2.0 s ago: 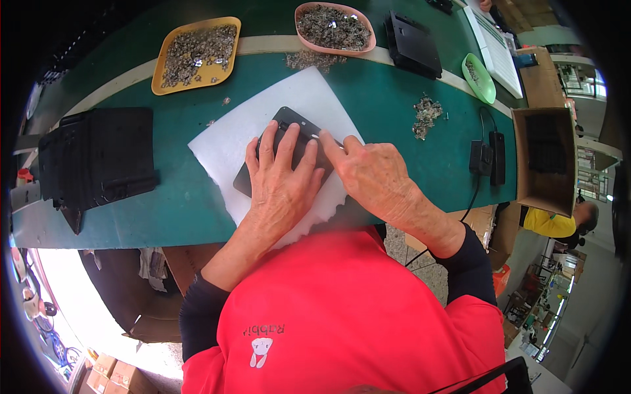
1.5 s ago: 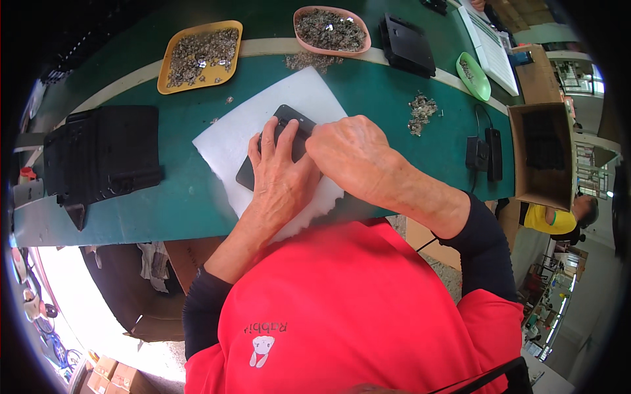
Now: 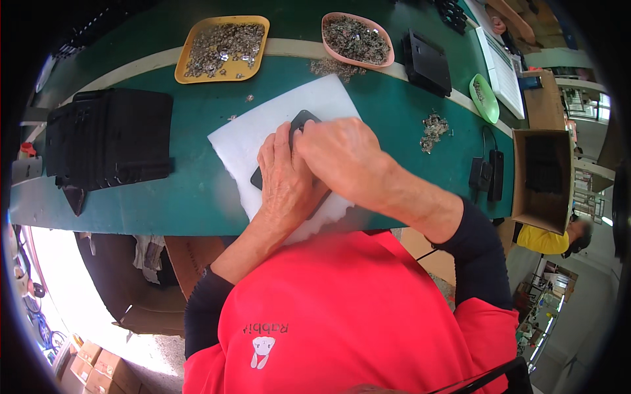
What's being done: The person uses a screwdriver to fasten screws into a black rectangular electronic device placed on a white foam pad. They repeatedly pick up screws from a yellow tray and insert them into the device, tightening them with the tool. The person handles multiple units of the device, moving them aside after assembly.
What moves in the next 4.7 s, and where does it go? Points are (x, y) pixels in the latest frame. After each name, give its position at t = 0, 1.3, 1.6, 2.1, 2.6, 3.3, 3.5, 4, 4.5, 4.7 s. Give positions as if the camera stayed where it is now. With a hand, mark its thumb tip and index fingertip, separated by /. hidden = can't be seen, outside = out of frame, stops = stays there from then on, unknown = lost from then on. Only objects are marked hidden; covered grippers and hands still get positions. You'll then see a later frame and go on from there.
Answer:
yellow-handled screwdriver: hidden (296, 131) (310, 127) (303, 128) (310, 127) (346, 116) (360, 115) (343, 143) (344, 153) (344, 153)
black rectangular plastic panel: (299, 163) (302, 162) (303, 163) (303, 162) (302, 161) (300, 161) (301, 119) (293, 135) stops
left hand: (324, 173)/(303, 128) (307, 156)/(276, 113) (307, 156)/(274, 112) (306, 157)/(275, 113) (307, 158)/(276, 113) (288, 143)/(280, 134) (291, 136)/(298, 124) (314, 170)/(319, 155) (315, 171)/(323, 154) (319, 168)/(325, 151)
right hand: (316, 152)/(309, 136) (325, 136)/(315, 132) (331, 138)/(326, 134) (325, 135)/(309, 127) (329, 138)/(318, 129) (350, 124)/(339, 119) (364, 122)/(352, 117) (360, 155)/(350, 138) (364, 165)/(352, 151) (365, 167)/(353, 154)

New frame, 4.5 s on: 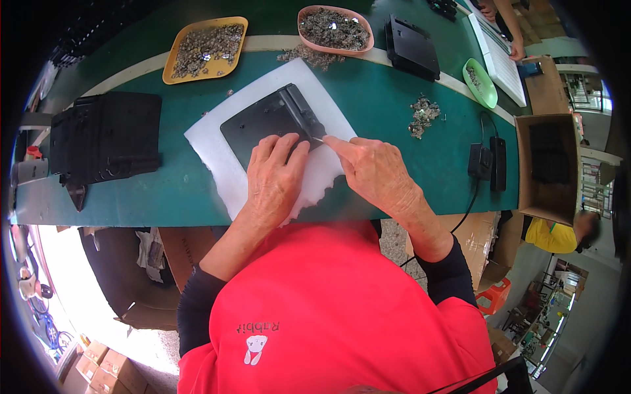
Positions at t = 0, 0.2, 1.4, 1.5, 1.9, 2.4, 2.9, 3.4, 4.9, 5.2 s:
yellow-handled screwdriver: (324, 142) (325, 143) (317, 142) (317, 141) (319, 140) (319, 143) (319, 142) (318, 142) (305, 99) (304, 81)
left hand: (297, 162)/(303, 144) (300, 159)/(305, 141) (307, 146)/(301, 144) (306, 145)/(302, 142) (306, 145)/(302, 140) (306, 146)/(302, 143) (305, 146)/(302, 145) (306, 149)/(299, 138) (300, 158)/(304, 138) (304, 153)/(308, 127)
right hand: (347, 154)/(333, 140) (347, 155)/(335, 143) (334, 155)/(335, 153) (335, 154)/(335, 151) (343, 149)/(335, 143) (339, 151)/(337, 146) (344, 147)/(335, 143) (339, 152)/(334, 144) (300, 111)/(308, 103) (298, 94)/(309, 86)

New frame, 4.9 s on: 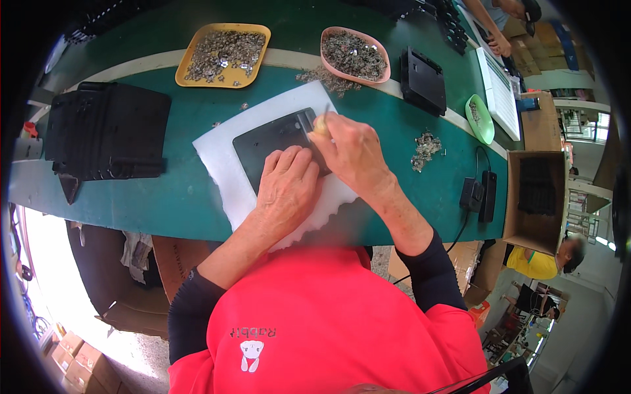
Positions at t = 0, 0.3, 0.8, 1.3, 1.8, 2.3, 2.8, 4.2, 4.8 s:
yellow-handled screwdriver: (320, 124) (321, 105) (314, 77) (312, 105) (345, 117) (350, 128) (370, 127) (347, 155) (350, 152)
black rectangular plastic panel: (281, 150) (285, 150) (286, 152) (284, 152) (283, 150) (270, 162) (274, 157) (288, 179) (294, 176)
left hand: (308, 181)/(314, 162) (312, 176)/(320, 152) (312, 177)/(321, 152) (313, 176)/(319, 156) (312, 179)/(314, 150) (311, 184)/(321, 167) (315, 189)/(313, 177) (227, 154)/(251, 139) (232, 149)/(260, 138)
right hand: (314, 135)/(323, 128) (314, 117)/(325, 110) (299, 90)/(313, 93) (300, 114)/(311, 108) (328, 125)/(330, 128) (337, 127)/(321, 137) (358, 128)/(340, 133) (326, 164)/(311, 149) (332, 158)/(318, 154)

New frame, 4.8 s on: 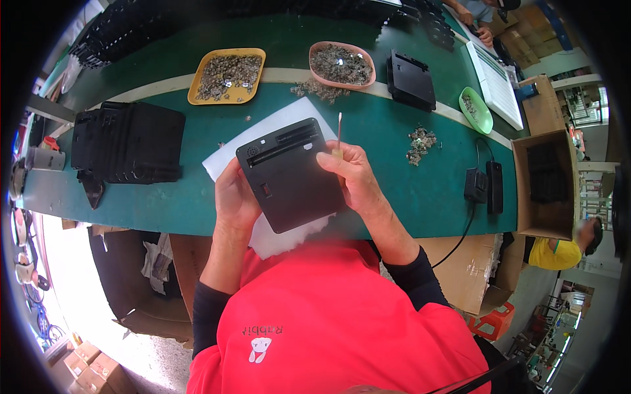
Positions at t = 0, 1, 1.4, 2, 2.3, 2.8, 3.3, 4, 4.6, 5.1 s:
yellow-handled screwdriver: (338, 149) (346, 134) (410, 109) (458, 94) (449, 93) (455, 65) (374, 70) (414, 85) (418, 86) (365, 120)
black rectangular plastic panel: (291, 174) (296, 147) (365, 99) (422, 77) (415, 79) (444, 62) (412, 75) (406, 74) (410, 76) (412, 79)
left hand: (237, 155)/(259, 143) (237, 132)/(256, 120) (303, 143)/(303, 135) (312, 158)/(313, 147) (313, 157)/(314, 147) (315, 158)/(315, 148) (315, 157)/(316, 147) (317, 158)/(318, 149) (323, 156)/(325, 147) (266, 137)/(265, 132)
right hand: (321, 155)/(312, 154) (333, 139)/(328, 142) (396, 107)/(392, 109) (446, 88)/(444, 91) (436, 88)/(435, 91) (456, 69)/(458, 70) (388, 78)/(389, 77) (395, 87)/(422, 86) (400, 84)/(429, 89) (351, 119)/(352, 114)

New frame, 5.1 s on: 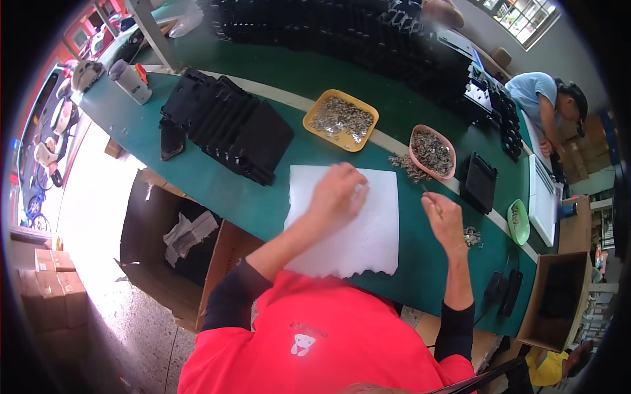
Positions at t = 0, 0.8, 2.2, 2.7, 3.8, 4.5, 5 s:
yellow-handled screwdriver: (435, 205) (400, 210) (453, 257) (465, 260) (456, 248) (438, 231) (421, 208)
black rectangular plastic panel: (258, 141) (267, 153) (301, 180) (300, 182) (284, 220) (394, 233) (390, 230)
small metal clip: hidden hidden hidden hidden (444, 243) (420, 228) hidden
left hand: (361, 188)/(361, 184) (260, 144)/(255, 126) (306, 162)/(295, 138) (307, 166)/(294, 146) (258, 214)/(257, 186) (391, 209)/(390, 199) (386, 204)/(388, 192)
right hand: (426, 200)/(427, 196) (395, 215)/(395, 212) (450, 253)/(454, 251) (457, 252)/(457, 255) (448, 247)/(446, 246) (423, 230)/(422, 231) (410, 208)/(416, 201)

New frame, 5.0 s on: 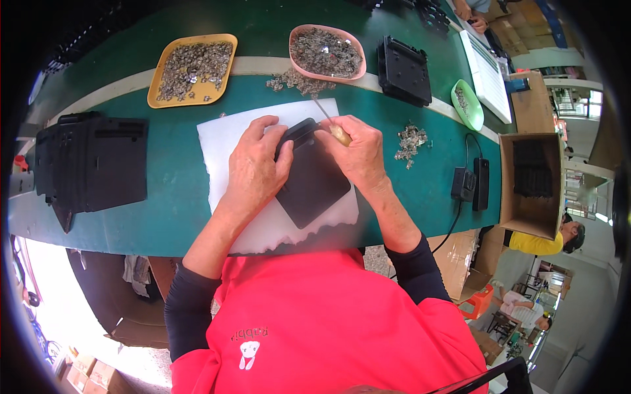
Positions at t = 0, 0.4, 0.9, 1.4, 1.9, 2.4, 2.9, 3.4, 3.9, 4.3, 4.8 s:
yellow-handled screwdriver: (335, 129) (329, 136) (331, 124) (331, 128) (331, 115) (324, 111) (332, 114) (318, 141) (315, 145) stops
right hand: (321, 134)/(326, 123) (318, 134)/(320, 125) (321, 129)/(328, 126) (319, 128)/(327, 128) (315, 127)/(322, 126) (318, 119)/(330, 122) (315, 123)/(328, 125) (332, 152)/(321, 135) (336, 166)/(322, 138) (334, 167)/(325, 138) (337, 174)/(325, 140)

